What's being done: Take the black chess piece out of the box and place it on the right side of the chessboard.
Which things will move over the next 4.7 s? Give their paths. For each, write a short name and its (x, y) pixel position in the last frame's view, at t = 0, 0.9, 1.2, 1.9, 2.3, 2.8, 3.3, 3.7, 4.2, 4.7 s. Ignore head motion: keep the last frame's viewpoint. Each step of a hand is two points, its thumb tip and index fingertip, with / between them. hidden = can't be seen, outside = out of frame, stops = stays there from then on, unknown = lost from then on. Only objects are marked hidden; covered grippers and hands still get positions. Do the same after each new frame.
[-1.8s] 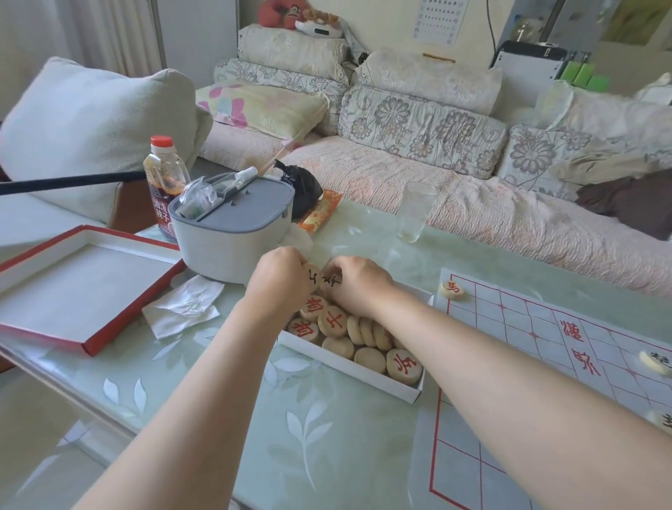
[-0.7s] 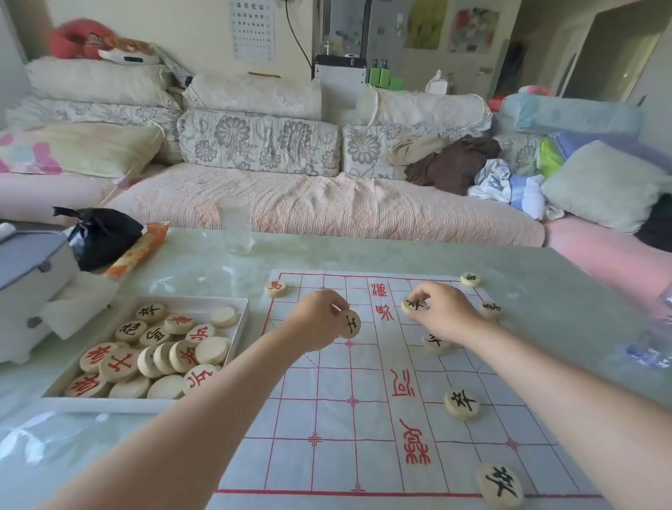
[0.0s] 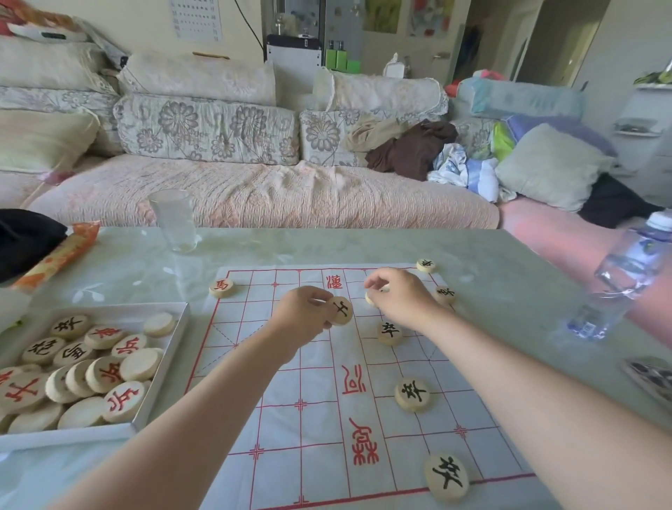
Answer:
black 士 chess piece: (339, 309) (475, 313) (463, 308) (457, 309) stops
black 馬 chess piece: (76, 352) (76, 352) (76, 352) (76, 352) (76, 352) (76, 352) (68, 350) (19, 330) outside (68, 310)
black 炮 chess piece: (44, 349) (44, 349) (44, 349) (44, 349) (44, 349) (44, 349) (44, 349) (44, 349) (48, 345) (127, 315)
left hand: (331, 305)/(333, 298) (400, 342)/(406, 322) (399, 346)/(403, 323) (363, 338)/(362, 314) (181, 338)/(187, 319) (13, 356)/(41, 332) (5, 356)/(22, 322) outside/(2, 304) outside (36, 312)/(62, 284)
right hand: (373, 290)/(365, 288) (469, 321)/(484, 314) (457, 312)/(469, 307) (402, 311)/(396, 309) (224, 322)/(220, 321) (89, 333)/(74, 322) (56, 363)/(47, 335) (2, 350)/outside (38, 355)/(19, 356) (94, 328)/(104, 315)

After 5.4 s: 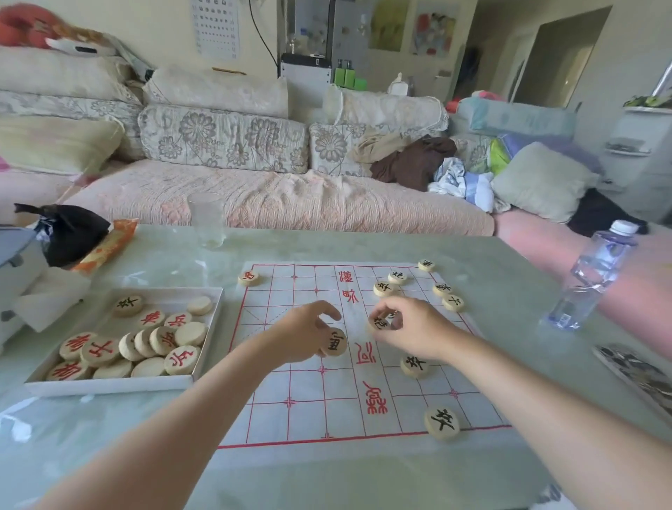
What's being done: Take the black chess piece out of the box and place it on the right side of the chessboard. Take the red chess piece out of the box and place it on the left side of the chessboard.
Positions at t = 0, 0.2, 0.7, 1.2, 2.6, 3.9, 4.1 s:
black 馬 chess piece: (334, 342) (347, 358) (363, 365) (408, 365) (434, 272) stops
black 炮 chess piece: (384, 321) (416, 329) (461, 378) (458, 391) (458, 391) hidden hidden
left hand: (323, 328)/(338, 321) (340, 341)/(359, 344) (369, 385)/(373, 351) (412, 389)/(412, 351) (388, 297)/(388, 281) (162, 288)/(170, 277) (93, 303)/(109, 293)
right hand: (369, 331)/(371, 322) (411, 338)/(410, 326) (461, 392)/(459, 374) (432, 358)/(433, 358) (425, 276)/(434, 271) (201, 289)/(198, 287) (150, 304)/(141, 300)

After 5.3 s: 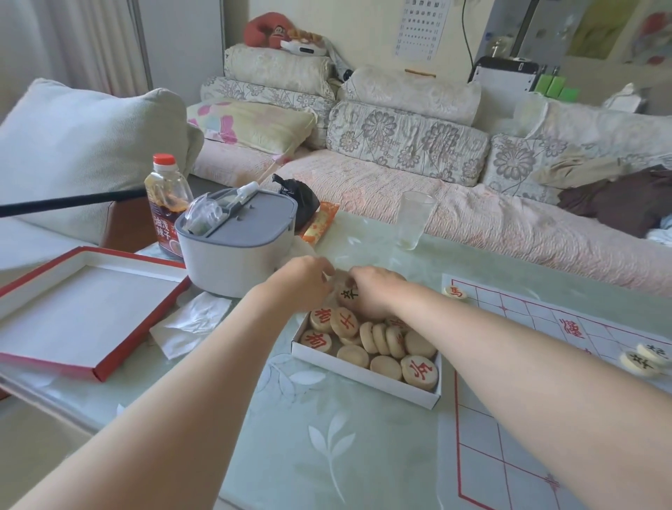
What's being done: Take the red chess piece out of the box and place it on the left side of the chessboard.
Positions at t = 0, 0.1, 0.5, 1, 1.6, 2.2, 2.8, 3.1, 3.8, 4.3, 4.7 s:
black 卒 chess piece: (349, 293) (350, 287) (347, 280) (355, 282) (444, 302) (557, 331) (635, 332) (623, 327) (616, 326) stops
red 士 chess piece: (344, 322) (344, 322) (344, 322) (380, 291) (461, 324) stops
left hand: (335, 277)/(332, 268) (346, 270)/(338, 258) (340, 281)/(343, 268) (359, 277)/(357, 264) (443, 291)/(447, 285) (565, 334)/(564, 331) (595, 339)/(599, 330) (581, 345)/(577, 336) (558, 324)/(555, 313) (424, 300)/(432, 300) (388, 316)/(397, 319)
right hand: (339, 297)/(350, 280) (339, 293)/(347, 275) (337, 303)/(347, 271) (370, 300)/(372, 281) (454, 325)/(453, 321) (549, 352)/(549, 320) (623, 338)/(638, 330) (613, 330)/(627, 322) (582, 316)/(575, 314) (467, 318)/(454, 312) (418, 340)/(406, 317)

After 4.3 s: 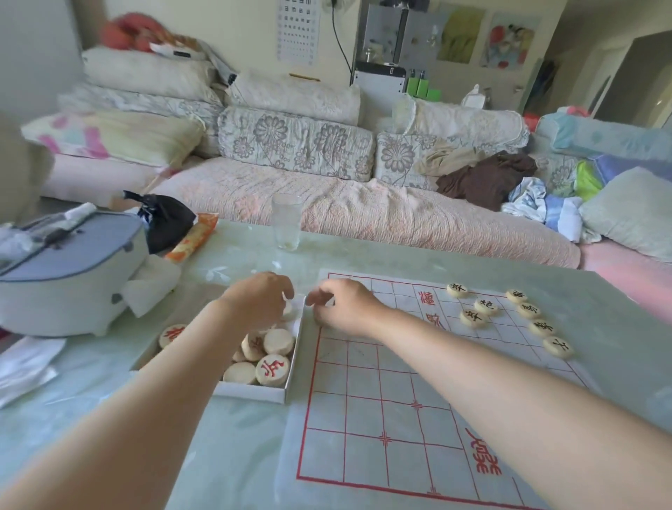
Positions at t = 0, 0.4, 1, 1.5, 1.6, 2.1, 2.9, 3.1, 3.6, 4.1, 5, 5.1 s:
red 炮 chess piece: (278, 341) (278, 341) (280, 337) (281, 339) (281, 337) (379, 325) (401, 400) (387, 424) (386, 434) stops
red 兵 chess piece: (254, 343) (254, 343) (255, 335) (255, 336) (256, 331) (341, 324) (372, 381) (371, 372) (393, 377) (427, 387) hidden hidden
left hand: (280, 299)/(292, 296) (240, 321)/(254, 322) (258, 342)/(264, 318) (244, 330)/(259, 331) (245, 320)/(257, 322) (341, 312)/(349, 307) (381, 371)/(390, 363) (381, 358)/(386, 354) (409, 369)/(392, 360) (404, 452)/(404, 412) (270, 330)/(277, 316) (260, 328)/(266, 310)
right hand: (318, 308)/(308, 304) (271, 339)/(264, 318) (277, 332)/(274, 320) (267, 351)/(271, 328) (268, 349)/(268, 320) (373, 336)/(379, 323) (407, 421)/(408, 394) (399, 450)/(396, 415) (399, 407)/(404, 378) (433, 405)/(434, 385) (317, 340)/(305, 338) (299, 334)/(289, 332)

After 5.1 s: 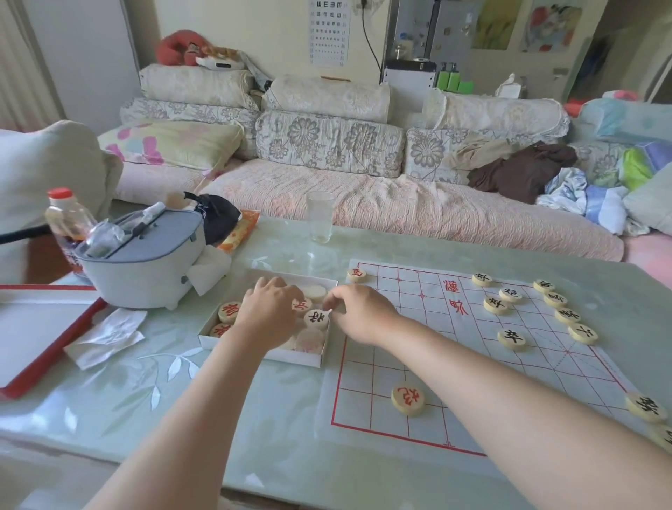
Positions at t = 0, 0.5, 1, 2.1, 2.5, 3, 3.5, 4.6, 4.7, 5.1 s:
black 将 chess piece: (316, 319) (316, 314) (341, 299) (480, 335) (589, 347) (597, 353) stops
red 兵 chess piece: (288, 318) (286, 318) (310, 307) (428, 332) (498, 323) (536, 340) (532, 333) (430, 323) stops
left hand: (299, 305)/(304, 291) (286, 315)/(287, 301) (302, 291)/(310, 283) (427, 342)/(424, 312) (493, 336)/(492, 309) (528, 355)/(527, 325) (527, 345)/(512, 316) (401, 346)/(401, 325) stops
right hand: (332, 310)/(323, 309) (320, 317)/(308, 302) (342, 294)/(337, 282) (476, 335)/(479, 319) (586, 345)/(595, 340) (597, 355)/(599, 349) (522, 329)/(520, 320) (421, 325)/(427, 320) stops

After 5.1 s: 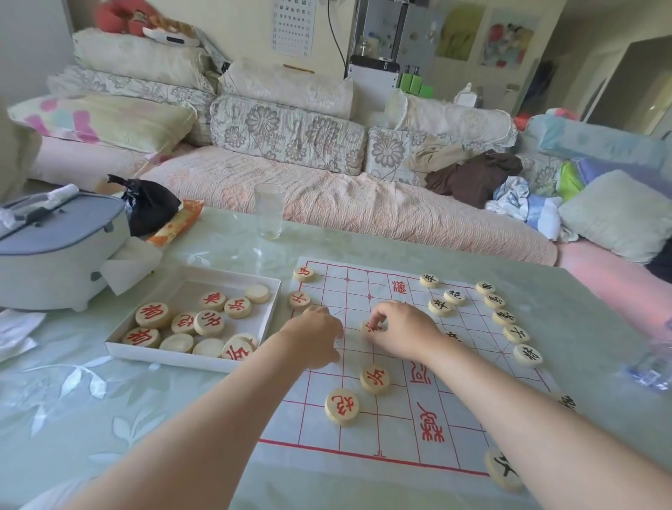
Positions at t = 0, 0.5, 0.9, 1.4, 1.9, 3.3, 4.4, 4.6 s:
red 兵 chess piece: hidden hidden (225, 325) (214, 307) (210, 296) (306, 286) (364, 266) hidden
red 兵 chess piece: (237, 306) (237, 306) (237, 306) (237, 306) (237, 304) (368, 295) stops
left hand: (340, 352)/(344, 329) (267, 306)/(281, 297) (219, 327)/(237, 326) (199, 297)/(212, 289) (199, 292)/(206, 284) (296, 281)/(294, 279) (285, 303)/(283, 274) (280, 293)/(281, 275)
right hand: (363, 329)/(372, 327) (287, 313)/(281, 308) (239, 342)/(236, 343) (251, 296)/(231, 293) (228, 308)/(226, 301) (288, 301)/(294, 283) (363, 267)/(361, 265) (350, 264)/(347, 259)

